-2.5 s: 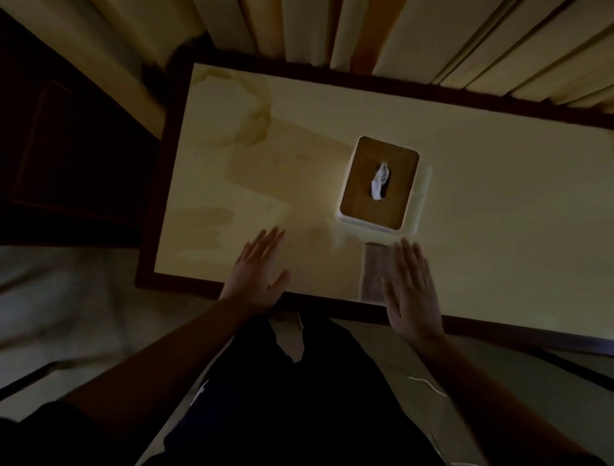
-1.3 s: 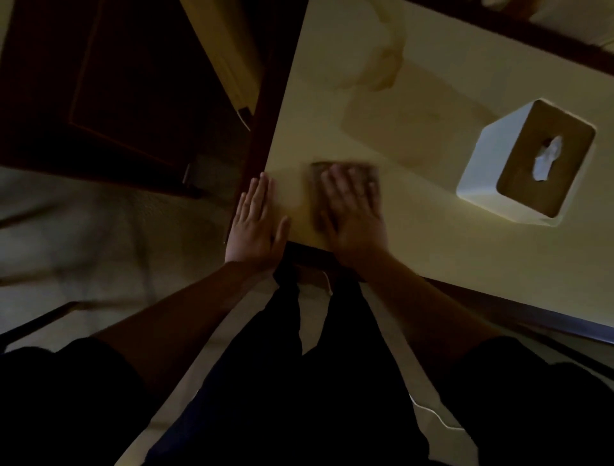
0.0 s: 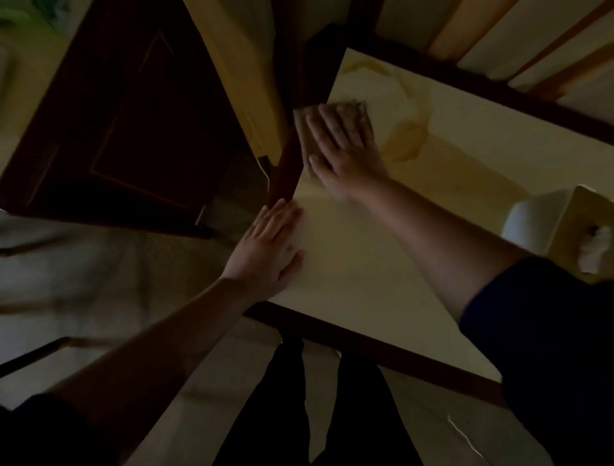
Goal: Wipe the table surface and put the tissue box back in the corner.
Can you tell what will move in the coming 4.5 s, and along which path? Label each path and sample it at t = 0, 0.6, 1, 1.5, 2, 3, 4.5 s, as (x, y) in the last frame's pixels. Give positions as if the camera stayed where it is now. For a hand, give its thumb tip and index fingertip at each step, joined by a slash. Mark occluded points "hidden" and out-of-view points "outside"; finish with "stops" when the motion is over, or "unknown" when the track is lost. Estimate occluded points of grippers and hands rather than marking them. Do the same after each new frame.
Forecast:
brown folded cloth: (328, 137) (355, 98) (370, 69) (409, 82) (376, 110) (483, 236) (360, 288)
left hand: (300, 248)/(296, 207) (305, 224)/(301, 183) (317, 200)/(315, 152) (316, 197)/(316, 150) stops
right hand: (312, 154)/(315, 115) (330, 108)/(340, 67) (346, 77)/(363, 41) (380, 88)/(398, 53) (350, 121)/(361, 83) (454, 235)/(497, 218) (338, 303)/(357, 263)

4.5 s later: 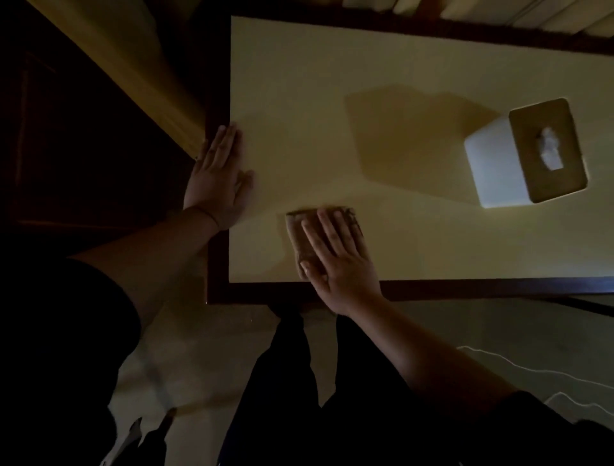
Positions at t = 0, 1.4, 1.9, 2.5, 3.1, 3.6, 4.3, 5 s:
brown folded cloth: (321, 242) (413, 248) stops
white tissue box with wooden lid: (528, 156) (525, 159) (512, 195) (510, 197) (501, 198) (502, 199) (463, 163) (281, 66)
left hand: (251, 171)/(237, 131) (479, 180)/(449, 157) (561, 192)/(530, 167) (561, 187)/(517, 176) (550, 189)/(520, 189) (547, 188)/(526, 162) (497, 195)/(454, 109) (271, 88)/outside
right hand: (306, 261)/(311, 220) (566, 112)/(539, 105) (580, 168)/(587, 132) (604, 169)/(569, 176) (565, 181)/(565, 184) (579, 175)/(573, 170) (544, 181)/(535, 80) (321, 70)/outside

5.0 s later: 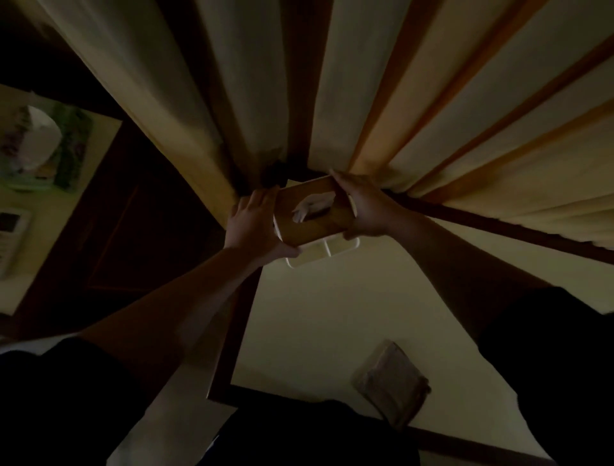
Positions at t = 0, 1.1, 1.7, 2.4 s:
brown folded cloth: (392, 382) (388, 368) (498, 356) (408, 382)
white tissue box with wooden lid: (315, 218) (298, 195) stops
left hand: (301, 252)/(275, 185) (307, 350)/(301, 305) stops
right hand: (340, 241)/(333, 166) (378, 403)/(386, 367) (472, 367)/(497, 353) (386, 429)/(399, 388)

